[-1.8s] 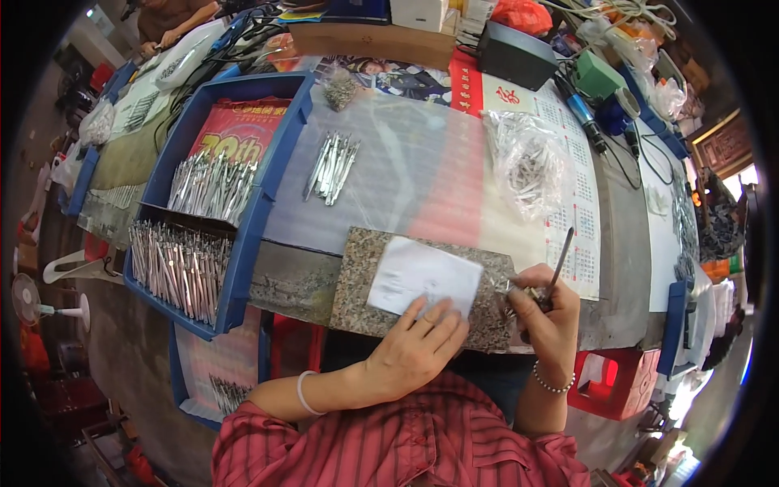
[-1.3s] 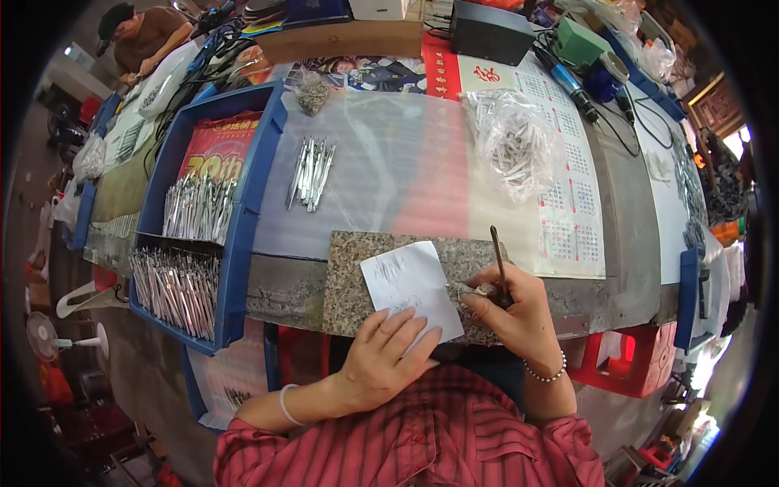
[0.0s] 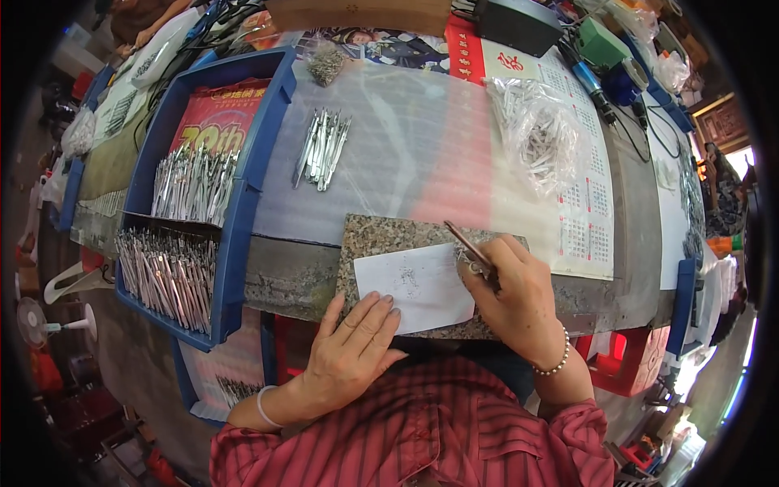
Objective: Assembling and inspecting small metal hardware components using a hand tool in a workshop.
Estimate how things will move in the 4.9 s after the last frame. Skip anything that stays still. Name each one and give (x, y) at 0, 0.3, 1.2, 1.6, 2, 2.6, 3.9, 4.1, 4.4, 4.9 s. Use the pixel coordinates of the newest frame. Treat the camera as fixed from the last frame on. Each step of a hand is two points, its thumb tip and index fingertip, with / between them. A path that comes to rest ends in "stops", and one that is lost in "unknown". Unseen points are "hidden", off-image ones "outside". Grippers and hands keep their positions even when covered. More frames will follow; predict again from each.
dark hand tool with thin handle: (470, 246) (478, 243) (541, 295) (544, 293) (528, 302) (509, 305) (510, 139) (503, 141) (511, 136) (513, 136)
slim silver metal piece: hidden hidden hidden hidden hidden hidden (355, 359) (370, 363) (375, 366) (462, 343)
left hand: (395, 354)/(393, 317) (393, 347)/(397, 314) (255, 335)/(250, 323) (144, 209)/(146, 201) (193, 187)/(191, 179) (151, 174)/(150, 179) (335, 371)/(336, 348) (357, 375)/(359, 351) (364, 372)/(368, 353) (468, 329)/(476, 301)
right hand: (470, 271)/(479, 264) (472, 277)/(485, 252) (503, 324)/(505, 321) (511, 320)/(510, 318) (497, 320)/(498, 322) (484, 328)/(486, 323) (541, 161)/(536, 160) stops

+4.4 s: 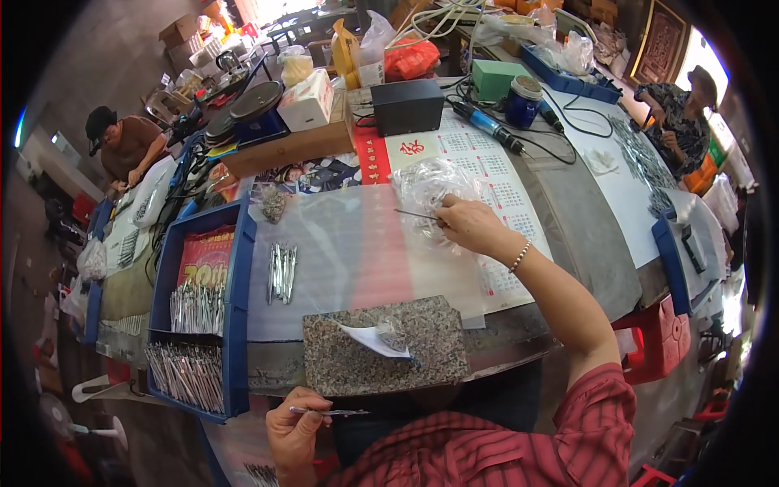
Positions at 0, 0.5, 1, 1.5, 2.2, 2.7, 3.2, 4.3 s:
dark hand tool with thin handle: (420, 215) (421, 215) (434, 310) (445, 359) (455, 370) (440, 406) (441, 418) (438, 429)
slim silver metal piece: (329, 412) (394, 388) (395, 398) (406, 400) (395, 403) (396, 404) (392, 403) (386, 403)
small white plastic sleeve: hidden hidden (414, 334) (413, 387) (405, 393) (390, 394) (386, 396) (382, 397)
left hand: (319, 415)/(324, 403) (392, 376)/(398, 355) (383, 375)/(388, 361) (405, 385)/(407, 382) (386, 392)/(392, 385) (368, 385)/(391, 380) stops
right hand: (449, 225)/(447, 225) (447, 229)/(448, 225) (429, 339)/(427, 328) (427, 388)/(422, 375) (424, 396)/(421, 389) (416, 406)/(405, 396) (416, 408)/(401, 398) (408, 409)/(393, 400)

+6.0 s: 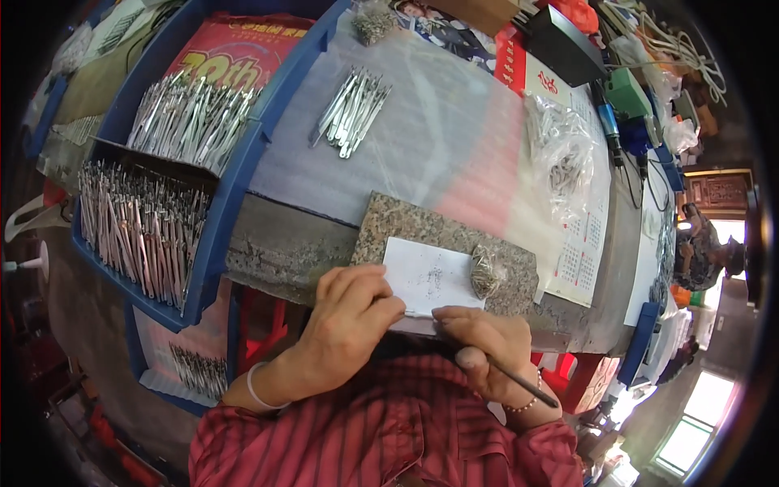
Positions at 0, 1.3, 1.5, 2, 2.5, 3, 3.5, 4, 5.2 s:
dark hand tool with thin handle: (514, 377) (563, 381) (501, 343) (565, 331) (539, 320) (540, 329) (534, 320) (530, 317) (575, 285)
slim silver metal piece: (420, 317) (432, 313) (420, 315) (425, 307) (340, 85) hidden hidden hidden hidden
slim silver metal piece: hidden hidden hidden hidden hidden hidden hidden (144, 64) (435, 367)
left hand: (388, 313)/(399, 302) (382, 313)/(387, 301) (378, 312)/(383, 303) (368, 301)/(373, 295) (308, 109)/(303, 111) (259, 207)/(255, 195) (194, 127)/(185, 124) (173, 126)/(159, 136) (437, 360)/(449, 349)
right hand: (443, 352)/(451, 326) (523, 364)/(512, 333) (479, 337)/(475, 319) (554, 329)/(522, 329) (502, 343)/(495, 341) (506, 343)/(498, 344) (497, 341)/(490, 343) (500, 343)/(493, 342) (540, 319)/(543, 302)

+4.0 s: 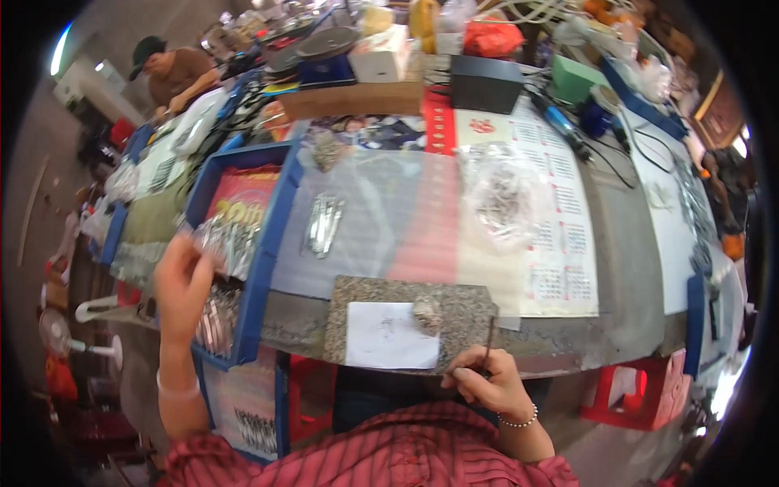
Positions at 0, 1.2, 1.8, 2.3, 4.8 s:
dark hand tool with thin handle: (488, 346) (512, 303) (483, 380) (482, 400) hidden
slim silver metal piece: (187, 231) (390, 394) (421, 411) (414, 407) (363, 351)
small white plastic sleeve: hidden (473, 329) (432, 401) (442, 396) hidden
left hand: (209, 258)/(203, 263) (391, 388)/(400, 379) (414, 380)/(421, 383) (399, 387)/(413, 370) (355, 360)/(354, 350)
right hand: (459, 373)/(455, 373) (484, 344)/(484, 328) (440, 402)/(434, 383) (440, 409)/(437, 385) (360, 387)/(367, 359)

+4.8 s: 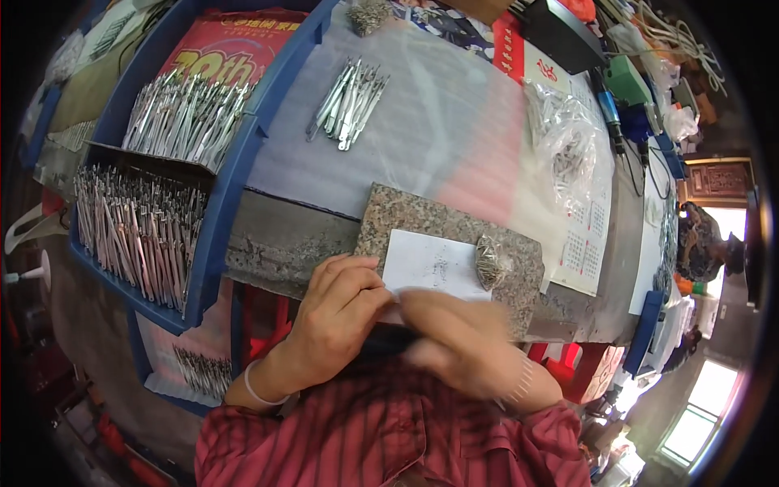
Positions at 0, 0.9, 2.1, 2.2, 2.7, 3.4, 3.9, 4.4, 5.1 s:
dark hand tool with thin handle: hidden (562, 318) (514, 308) (515, 308) (529, 313) (509, 314) (508, 319) (603, 278) (579, 142)
slim silver metal piece: (397, 300) (429, 308) hidden hidden hidden hidden hidden hidden hidden
slim silver metal piece: hidden hidden hidden hidden hidden hidden (148, 60) (374, 374) (414, 375)
left hand: (380, 310)/(388, 299) (373, 305)/(379, 297) (329, 131)/(324, 137) (327, 168)/(324, 168) (178, 129)/(175, 125) (184, 144)/(173, 137) (144, 95)/(138, 97) (350, 377)/(347, 375) (414, 380)/(430, 362)
right hand: (433, 368)/(445, 328) (547, 320)/(522, 324) (491, 321)/(477, 317) (500, 322)/(481, 325) (505, 323)/(495, 324) (491, 321)/(479, 323) (489, 326)/(480, 325) (577, 277)/(568, 272) (575, 170)/(577, 170)

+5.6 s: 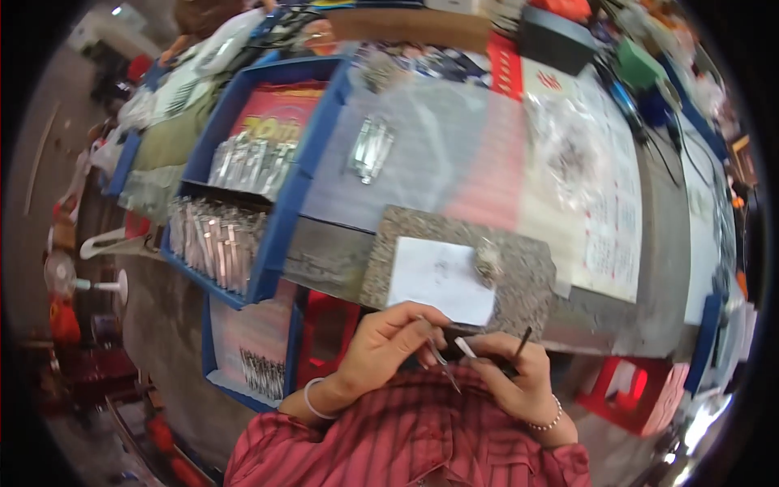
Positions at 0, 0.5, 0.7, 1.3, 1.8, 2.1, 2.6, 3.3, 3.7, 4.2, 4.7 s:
dark hand tool with thin handle: (520, 348) (497, 382) (469, 395) (469, 416) (538, 347) (496, 337) (455, 366) (458, 319) (521, 362) (542, 327) (545, 310)
slim silver metal piece: (443, 363) (453, 361) (446, 351) (454, 362) (453, 304) (439, 309) (411, 309) (416, 299) (437, 305) stops
small white plastic sleeve: (465, 348) (453, 353) (444, 344) hidden hidden hidden hidden hidden hidden hidden hidden
left hand: (424, 326)/(445, 320) (437, 333)/(458, 330) (436, 330)/(454, 327) (443, 366)/(447, 354) (424, 309)/(424, 303) (419, 312)/(423, 303) (404, 308)/(404, 296) (404, 310)/(405, 299) (404, 308)/(402, 297) (401, 305)/(400, 297) (393, 304)/(394, 293)
right hand: (474, 363)/(470, 342) (467, 379)/(465, 355) (457, 374)/(456, 353) (474, 377)/(468, 362) (525, 344)/(509, 327) (453, 330)/(457, 310) (405, 338)/(413, 311) (412, 314)/(418, 298) (465, 350)/(471, 320) (568, 311)/(524, 317) (522, 322)/(499, 322)

